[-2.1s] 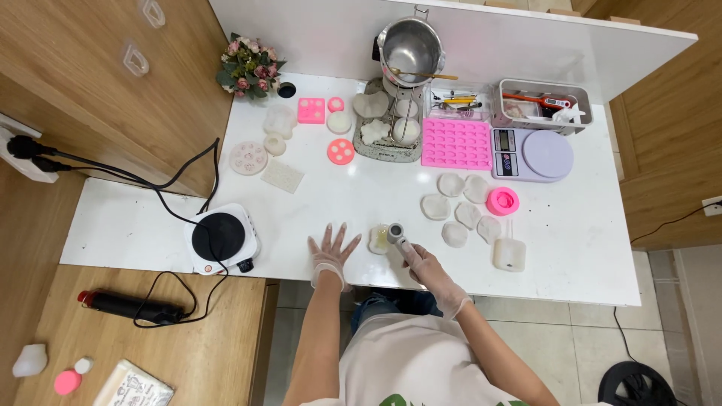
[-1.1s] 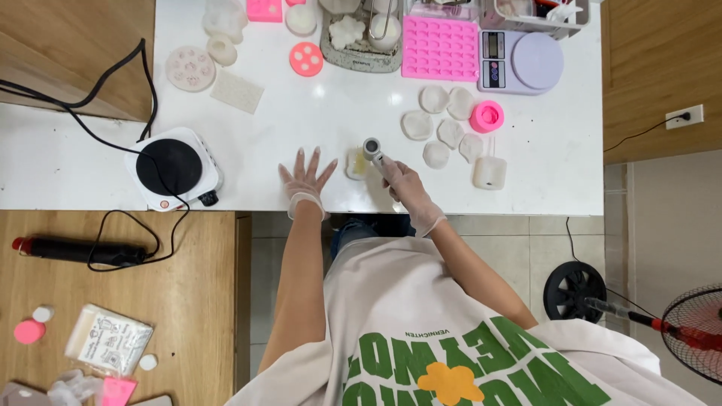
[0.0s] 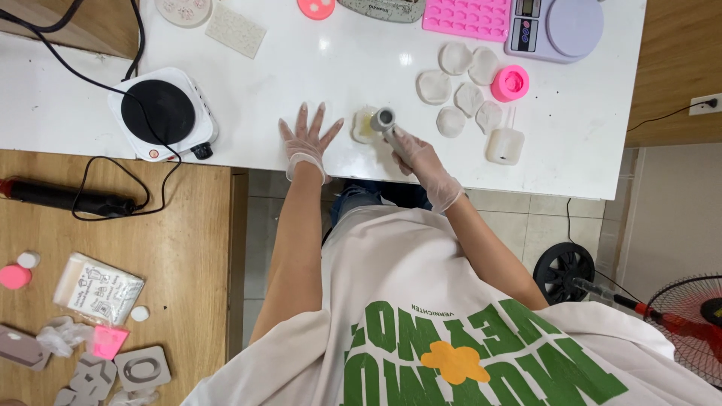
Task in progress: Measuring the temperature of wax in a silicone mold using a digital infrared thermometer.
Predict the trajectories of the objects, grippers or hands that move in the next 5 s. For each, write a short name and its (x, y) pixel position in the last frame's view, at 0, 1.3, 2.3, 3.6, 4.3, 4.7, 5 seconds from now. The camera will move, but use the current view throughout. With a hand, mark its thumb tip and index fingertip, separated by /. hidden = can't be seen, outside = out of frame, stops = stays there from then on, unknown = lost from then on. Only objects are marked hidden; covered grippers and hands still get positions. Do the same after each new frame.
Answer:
gray handheld thermometer gun: (389, 129) (408, 118) (406, 125) (398, 191) (385, 177) (388, 171) (391, 166)
left hand: (325, 180)/(339, 120) (326, 181)/(343, 119) (327, 180)/(342, 119) (370, 151)/(354, 99) (369, 152)/(367, 106) stops
right hand: (397, 128)/(389, 135) (424, 114)/(396, 129) (422, 121)/(396, 140) (399, 210)/(396, 184) (389, 191)/(386, 168) (388, 182)/(386, 166) (386, 177)/(388, 165)

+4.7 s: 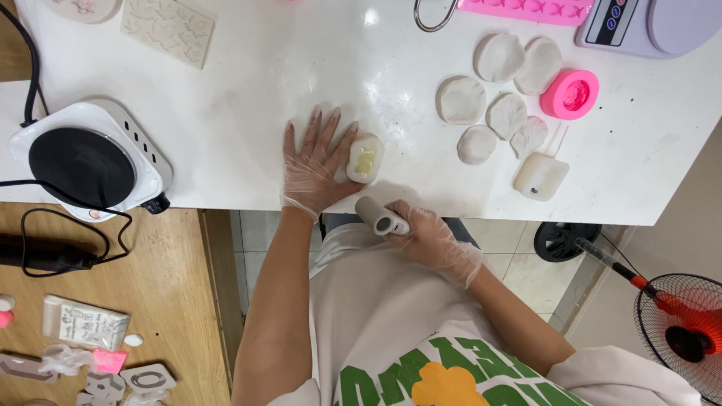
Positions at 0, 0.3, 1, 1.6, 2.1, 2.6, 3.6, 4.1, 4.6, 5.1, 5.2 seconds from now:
gray handheld thermometer gun: (385, 219) (388, 211) (398, 174) (392, 118) (381, 106) (378, 97) (391, 104) (391, 98) (399, 97) (394, 106) (394, 104)
left hand: (363, 180)/(358, 126) (364, 180)/(355, 130) (359, 178)/(353, 117) (362, 164)/(335, 109) (373, 161)/(336, 93) (369, 172)/(334, 94) (371, 169)/(334, 90) (371, 169)/(335, 89) stops
right hand: (384, 236)/(383, 211) (382, 230)/(385, 207) (387, 203)/(393, 176) (383, 160)/(384, 151) (379, 140)/(392, 115) (381, 137)/(393, 101) (387, 142)/(402, 108) (387, 143)/(399, 105) (394, 136)/(406, 105) (389, 143)/(404, 114) (398, 133)/(411, 98)

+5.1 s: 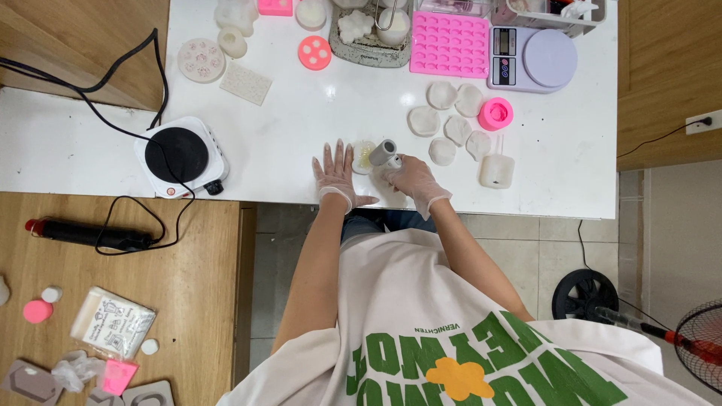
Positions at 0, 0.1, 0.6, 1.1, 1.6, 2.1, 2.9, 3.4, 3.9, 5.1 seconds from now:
right hand: (385, 178)/(395, 164) (391, 172)/(399, 152) (384, 172)/(393, 152) (385, 178)/(392, 163) (387, 174)/(392, 162) (399, 168)/(397, 153) (391, 166)/(395, 152) (389, 175)/(391, 155) (379, 179)/(382, 160) (376, 174)/(386, 159)

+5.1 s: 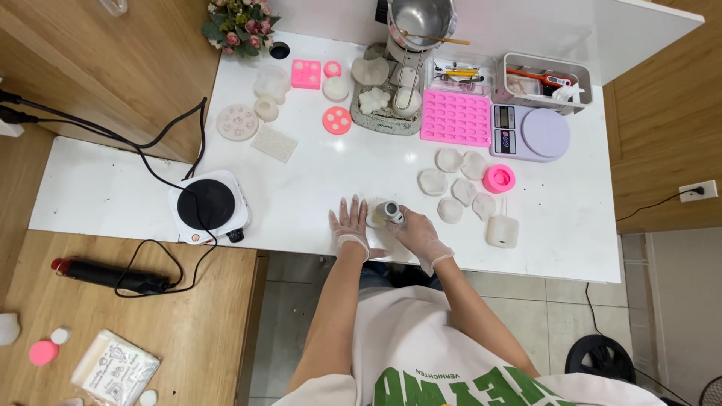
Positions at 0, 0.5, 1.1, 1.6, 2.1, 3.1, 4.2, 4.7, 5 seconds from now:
left hand: (385, 253)/(363, 202) (386, 252)/(362, 201) (386, 255)/(362, 202) (386, 254)/(361, 201) (387, 254)/(362, 202) (386, 254)/(362, 203) (373, 249)/(364, 198) (367, 241)/(368, 196) (383, 255)/(362, 203)
right hand: (388, 227)/(397, 212) (388, 224)/(396, 208) (386, 233)/(395, 221) (388, 223)/(394, 207) (386, 226)/(396, 212) (388, 217)/(394, 207) (386, 220)/(392, 211) (384, 219)/(390, 214) (388, 211)/(398, 204)

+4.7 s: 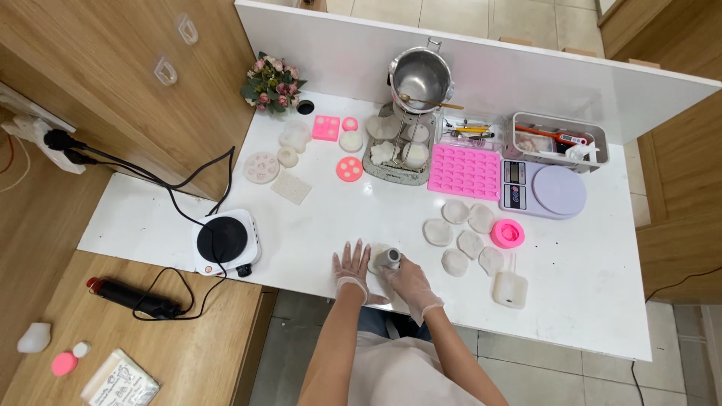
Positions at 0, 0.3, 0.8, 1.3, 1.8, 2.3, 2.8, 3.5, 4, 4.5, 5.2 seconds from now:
gray handheld thermometer gun: (390, 258) (397, 253) (399, 257) (397, 263) (400, 260) (393, 269) (399, 259) (400, 264) (399, 267) (406, 261) (399, 267)
left hand: (366, 287)/(370, 243) (381, 303)/(365, 249) (363, 286)/(368, 243) (376, 294)/(370, 243) (384, 300)/(368, 245) (374, 296)/(369, 244) (386, 302)/(368, 247) stops
right hand: (385, 266)/(393, 262) (388, 259)/(401, 253) (393, 267)/(405, 260) (390, 274)/(402, 261) (393, 270)/(405, 259) (384, 280)/(395, 271) (392, 268)/(400, 256) (394, 275)/(403, 259) (392, 277)/(402, 265) (397, 268)/(408, 254) (389, 279)/(399, 269)

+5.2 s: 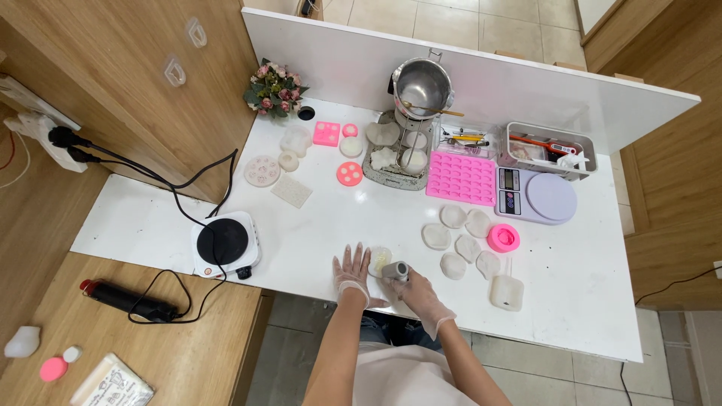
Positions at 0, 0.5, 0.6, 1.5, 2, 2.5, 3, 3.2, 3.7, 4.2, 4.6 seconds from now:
gray handheld thermometer gun: (398, 272) (407, 264) (389, 279) (546, 266) (589, 294) (421, 263) (433, 254) (406, 270) (403, 259) stops
right hand: (388, 283)/(398, 274) (399, 273)/(403, 267) (384, 292)/(389, 280) (543, 250)/(546, 258) (595, 279)/(601, 278) (426, 286)/(424, 265) (423, 258)/(428, 257) (404, 291)/(406, 269) (395, 268)/(403, 258) (393, 280)/(400, 267) (395, 277)/(402, 265)

